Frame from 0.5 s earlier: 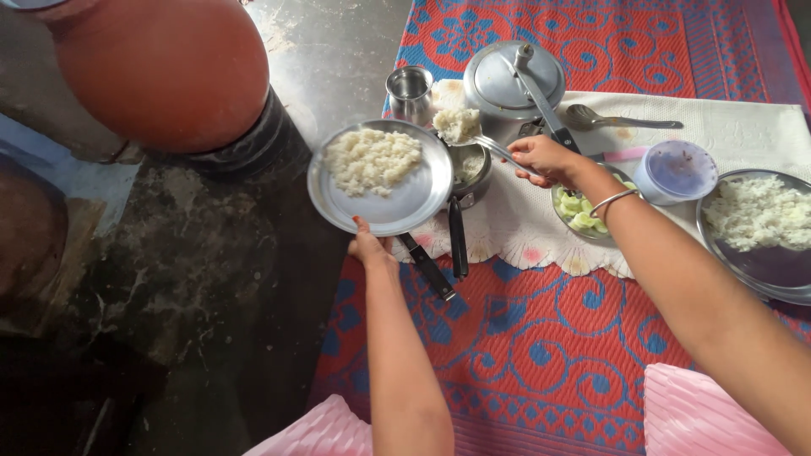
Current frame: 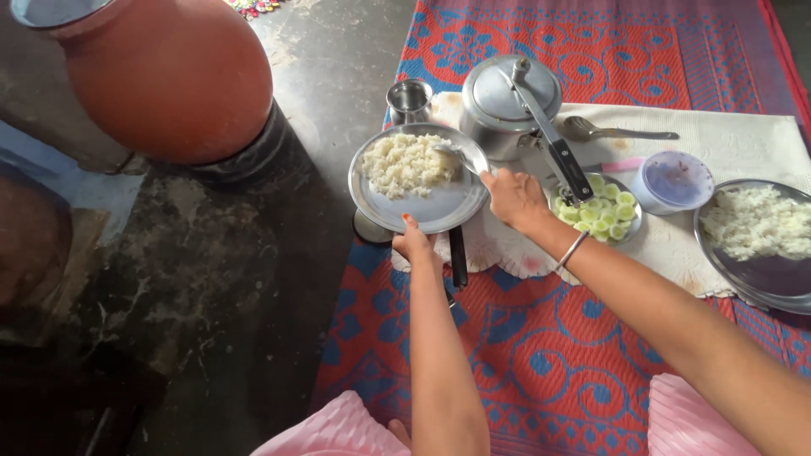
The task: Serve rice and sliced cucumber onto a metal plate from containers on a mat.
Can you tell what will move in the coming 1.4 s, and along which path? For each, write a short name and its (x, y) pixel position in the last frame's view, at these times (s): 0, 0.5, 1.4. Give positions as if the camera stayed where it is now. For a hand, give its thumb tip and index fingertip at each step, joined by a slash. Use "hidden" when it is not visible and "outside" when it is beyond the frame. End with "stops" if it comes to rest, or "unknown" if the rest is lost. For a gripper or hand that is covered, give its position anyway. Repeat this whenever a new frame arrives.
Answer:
slotted metal serving spoon: (471, 158) (470, 153) (493, 122)
right hand: (498, 187)/(483, 175) (506, 167)/(492, 160) (520, 148)/(510, 140)

